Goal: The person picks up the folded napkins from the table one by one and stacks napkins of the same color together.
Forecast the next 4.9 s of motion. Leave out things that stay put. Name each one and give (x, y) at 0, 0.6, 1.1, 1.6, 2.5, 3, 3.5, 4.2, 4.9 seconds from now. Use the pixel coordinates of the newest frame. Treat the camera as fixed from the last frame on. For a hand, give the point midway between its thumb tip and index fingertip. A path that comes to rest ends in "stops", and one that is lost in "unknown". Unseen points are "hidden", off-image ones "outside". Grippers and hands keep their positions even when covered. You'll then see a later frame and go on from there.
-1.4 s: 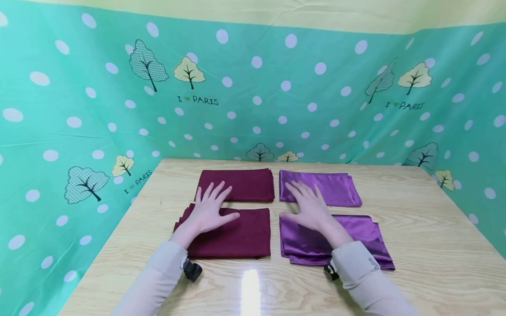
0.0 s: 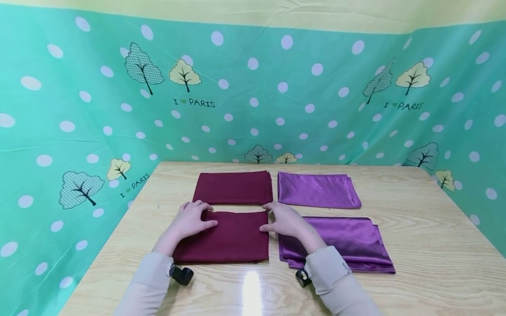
left hand: (211, 218) (206, 221) (206, 222) (206, 222) (204, 226) (204, 226) (203, 227) (194, 224) (187, 221)

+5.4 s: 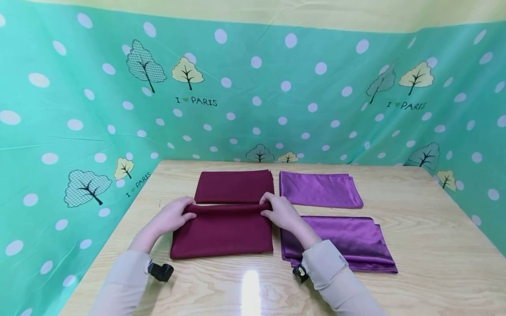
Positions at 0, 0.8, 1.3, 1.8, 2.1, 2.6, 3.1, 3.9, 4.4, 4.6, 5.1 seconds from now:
folded maroon napkin: (225, 230) (230, 220) (232, 215) (235, 211) (236, 207) (234, 202) (236, 194) (234, 185) stops
left hand: (192, 214) (195, 203) (197, 199) (198, 196) (199, 192) (196, 185) (198, 177) (198, 165) stops
right hand: (257, 210) (261, 200) (263, 196) (265, 191) (267, 189) (265, 185) (267, 178) (267, 167) stops

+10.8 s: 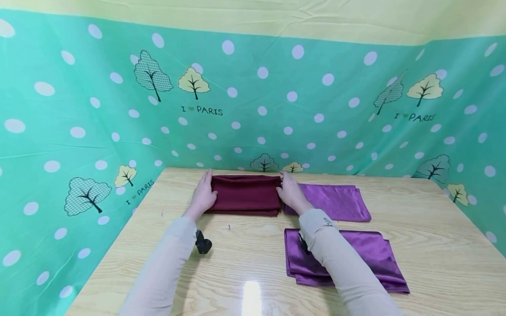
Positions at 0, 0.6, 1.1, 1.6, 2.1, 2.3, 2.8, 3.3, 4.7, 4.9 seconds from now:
left hand: (209, 180) (212, 185) (232, 187) (256, 200) (275, 209) (281, 214) (293, 229) (297, 235) (298, 240) (298, 241)
right hand: (276, 179) (275, 189) (277, 192) (284, 202) (291, 213) (295, 217) (305, 230) (324, 235) (364, 243) (368, 244)

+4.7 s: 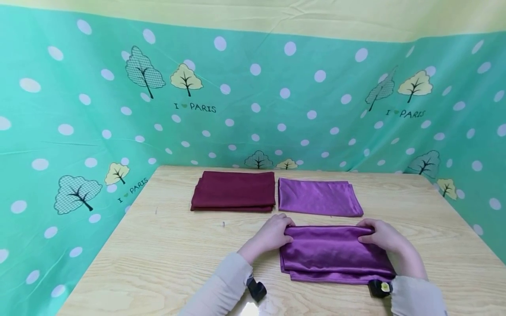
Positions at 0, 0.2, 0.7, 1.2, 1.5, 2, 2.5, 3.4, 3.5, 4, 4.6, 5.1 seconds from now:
folded purple satin napkin: (334, 253) (334, 253) (334, 253) (334, 253) (333, 252) (330, 244) (325, 235) (319, 224) (318, 222) (317, 218) (319, 212) (321, 208)
left hand: (292, 235) (291, 236) (289, 236) (288, 236) (287, 235) (285, 226) (282, 218) (275, 208) (275, 207) (274, 203) (276, 200) (278, 194)
right hand: (356, 237) (359, 238) (366, 236) (370, 235) (370, 234) (368, 228) (367, 219) (364, 206) (364, 205) (365, 202) (367, 195) (368, 192)

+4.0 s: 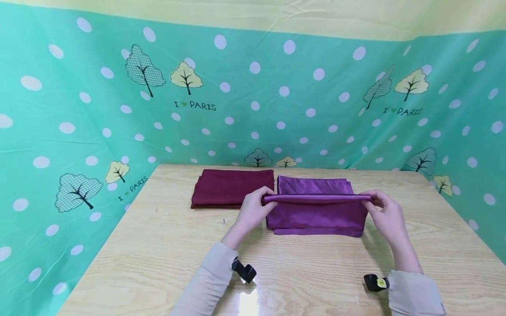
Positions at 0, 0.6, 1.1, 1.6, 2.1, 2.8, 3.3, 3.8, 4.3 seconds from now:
folded purple satin napkin: (316, 214) (318, 208) (320, 204) (322, 201) (322, 197) (322, 194) (321, 190) stops
left hand: (274, 200) (275, 197) (278, 191) (279, 188) (280, 185) (281, 179) (281, 176) (283, 172) (280, 168)
right hand: (363, 198) (365, 192) (366, 188) (367, 183) (368, 182) (365, 178) (365, 174) stops

